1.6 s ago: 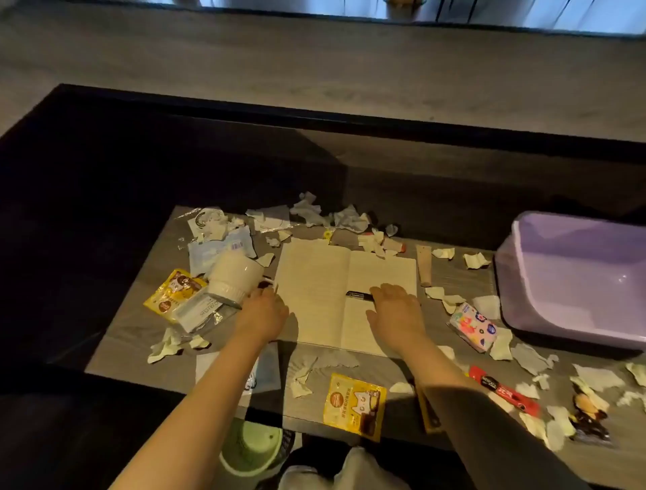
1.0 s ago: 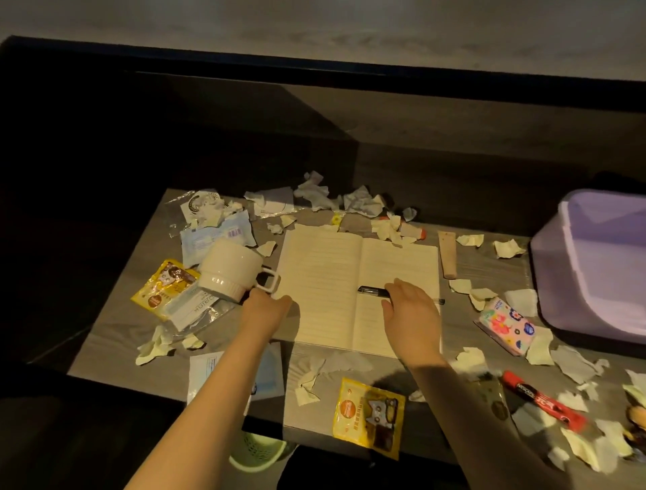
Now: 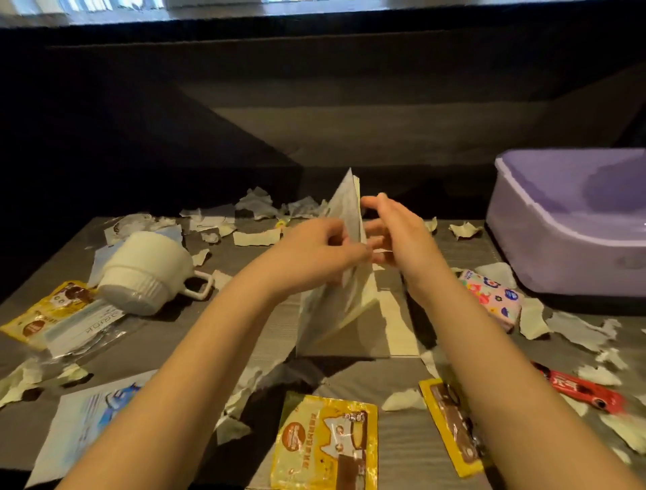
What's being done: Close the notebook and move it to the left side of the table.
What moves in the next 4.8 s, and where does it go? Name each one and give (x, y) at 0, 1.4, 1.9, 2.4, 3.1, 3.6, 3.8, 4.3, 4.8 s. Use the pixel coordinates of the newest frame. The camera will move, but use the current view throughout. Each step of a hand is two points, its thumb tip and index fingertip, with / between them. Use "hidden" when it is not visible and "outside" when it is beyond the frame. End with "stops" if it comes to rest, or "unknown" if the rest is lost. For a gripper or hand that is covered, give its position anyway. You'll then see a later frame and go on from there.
pastel cartoon notebook: (351, 288) (351, 274) (268, 260) (33, 335) outside outside outside outside outside
left hand: (374, 242)/(357, 255) (330, 279)/(317, 263) (225, 268)/(217, 245) (3, 328)/(34, 309) (98, 315)/(99, 292) outside outside outside outside
right hand: (372, 196)/(352, 200) (383, 289)/(390, 264) (323, 269)/(363, 232) (132, 313)/(133, 295) (57, 256)/(73, 236) outside outside outside/(29, 344) (69, 348)/(84, 328)

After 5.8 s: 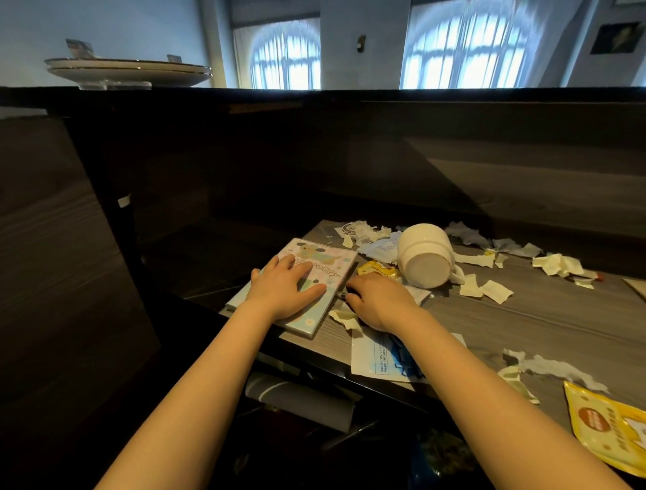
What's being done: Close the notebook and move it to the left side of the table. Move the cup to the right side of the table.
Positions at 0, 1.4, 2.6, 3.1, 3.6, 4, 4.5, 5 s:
pastel cartoon notebook: (300, 283) (334, 285) stops
white mug: (426, 257) (419, 258) outside outside outside outside outside outside
left hand: (322, 284)/(310, 259) (425, 228)/(396, 228) outside outside outside outside outside outside
right hand: (345, 291)/(347, 288) (477, 264)/(476, 257) outside outside outside outside outside outside

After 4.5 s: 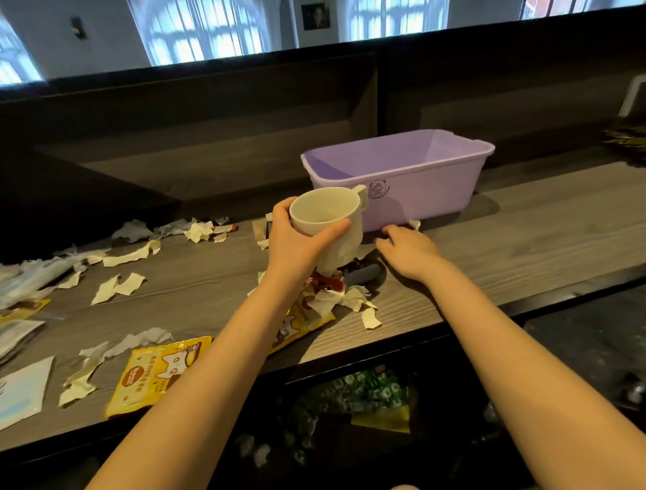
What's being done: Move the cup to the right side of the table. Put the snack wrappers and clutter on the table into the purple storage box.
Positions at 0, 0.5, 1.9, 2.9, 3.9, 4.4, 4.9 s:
white mug: (328, 224) (324, 229) (430, 240) (440, 236) stops
yellow cat snack packet: (159, 374) (159, 374) (159, 374) (179, 367) (182, 273) (174, 231) (262, 135)
yellow cat snack packet: (300, 322) (300, 322) (300, 322) (274, 317) (264, 277) (235, 220) (325, 149)
left hand: (347, 219)/(302, 192) (344, 225)/(300, 197) (433, 238)/(404, 216) (199, 363)/(191, 337) (180, 251)/(182, 250) (161, 214)/(163, 214) (246, 129)/(246, 129)
right hand: (377, 237)/(382, 236) (384, 236)/(385, 243) (474, 223)/(457, 223) (271, 324)/(268, 293) (240, 270)/(238, 258) (239, 204)/(243, 204) (345, 139)/(346, 136)

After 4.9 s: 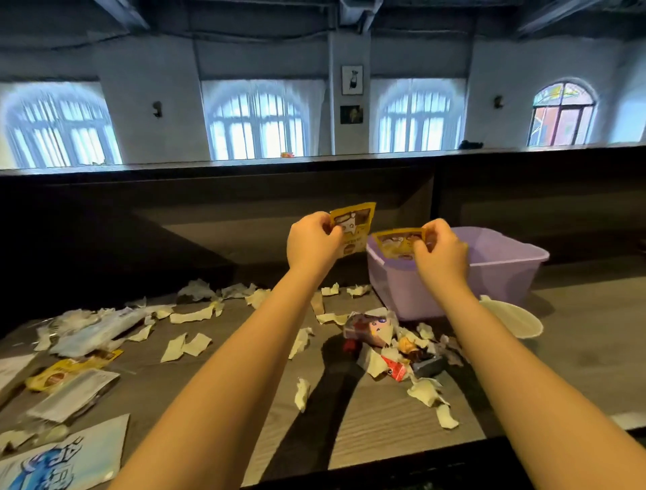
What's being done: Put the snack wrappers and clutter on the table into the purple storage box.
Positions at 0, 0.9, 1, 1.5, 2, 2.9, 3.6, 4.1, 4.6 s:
pink tissue pack: (367, 328) (367, 328) (367, 328) (373, 326) (350, 304) (359, 243) (414, 262) hidden hidden
red snack stick wrapper: (389, 366) (389, 366) (389, 366) (389, 366) (389, 366) (389, 366) (389, 366) (389, 366) (336, 358)
small figurine with dark base: (418, 355) (418, 355) (418, 355) (405, 343) (402, 333) (417, 244) hidden hidden hidden
left hand: (339, 222)/(336, 221) (365, 288)/(365, 284) (364, 309)/(364, 304) (383, 336)/(362, 315) (358, 320)/(335, 294) (355, 247)/(343, 236) (401, 258)/(402, 237) (335, 283)/(332, 274) (275, 336)/(275, 329)
right hand: (420, 237)/(421, 234) (401, 276)/(397, 264) (396, 294)/(393, 290) (404, 342)/(408, 343) (395, 332)/(394, 324) (425, 230)/(424, 226) (437, 249)/(432, 240) (378, 282)/(373, 270) (334, 355)/(345, 350)

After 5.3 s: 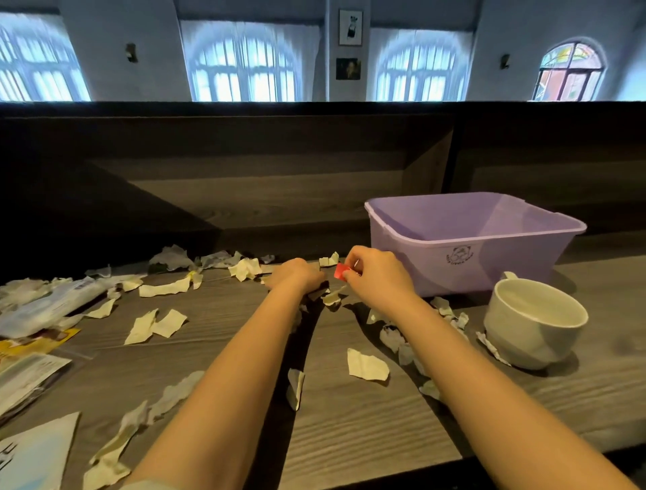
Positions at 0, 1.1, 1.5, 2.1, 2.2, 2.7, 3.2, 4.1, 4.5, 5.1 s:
yellow cat snack packet: (35, 345) (35, 345) (35, 345) (35, 345) (35, 345) (35, 345) (47, 342) (16, 352) (95, 266) (321, 206)
red snack stick wrapper: (343, 272) (437, 221) hidden hidden hidden hidden hidden hidden hidden hidden
beige tube: hidden (391, 178) (408, 226) hidden hidden hidden hidden hidden hidden hidden
clear packet with white contents: (28, 380) (28, 380) (28, 380) (28, 380) (28, 380) (28, 380) (28, 379) (109, 303) (187, 249) (427, 181)
left hand: (325, 274)/(308, 285) (379, 194)/(370, 181) (403, 216)/(404, 187) (245, 258)/(244, 244) (211, 274)/(209, 259) outside (20, 345)/outside (14, 336)/outside (74, 252)/(67, 248) (312, 190)/(309, 185)
right hand: (341, 269)/(343, 267) (443, 220)/(428, 218) (457, 222)/(449, 211) (319, 239)/(312, 222) (282, 252)/(277, 235) (90, 352)/(100, 332) outside/(81, 334) (106, 324)/(119, 308) (191, 262)/(201, 244) (439, 191)/(441, 180)

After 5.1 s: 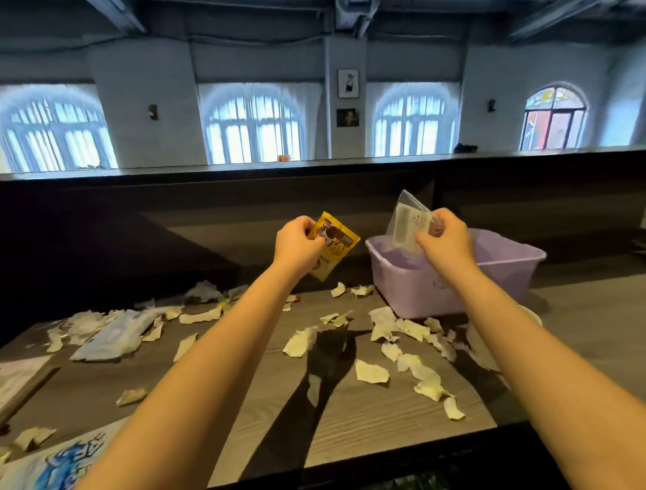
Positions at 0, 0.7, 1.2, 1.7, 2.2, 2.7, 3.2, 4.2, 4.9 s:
yellow cat snack packet: (331, 245) (385, 224) hidden hidden hidden hidden hidden hidden hidden
clear packet with white contents: (410, 224) (418, 262) hidden hidden hidden hidden hidden hidden hidden
red-orange correction tape: (292, 298) (292, 298) (292, 298) (292, 298) (292, 298) (284, 291) (276, 291) (287, 277) (370, 240)
small yellow item: (221, 305) (221, 305) (221, 305) (221, 305) (221, 305) (221, 305) (221, 305) (223, 287) (316, 245)
left hand: (324, 233)/(322, 230) (376, 216)/(376, 208) (413, 263)/(410, 268) (337, 256)/(331, 257) (229, 311)/(229, 313) (236, 317)/(228, 322) (203, 293)/(201, 297) (225, 285)/(224, 287) (315, 245)/(315, 245)
right hand: (419, 232)/(420, 223) (440, 258)/(428, 253) (450, 259)/(444, 257) (391, 248)/(386, 240) (296, 302)/(296, 286) (278, 295)/(288, 289) (280, 301)/(283, 303) (291, 283)/(290, 277) (381, 241)/(374, 237)

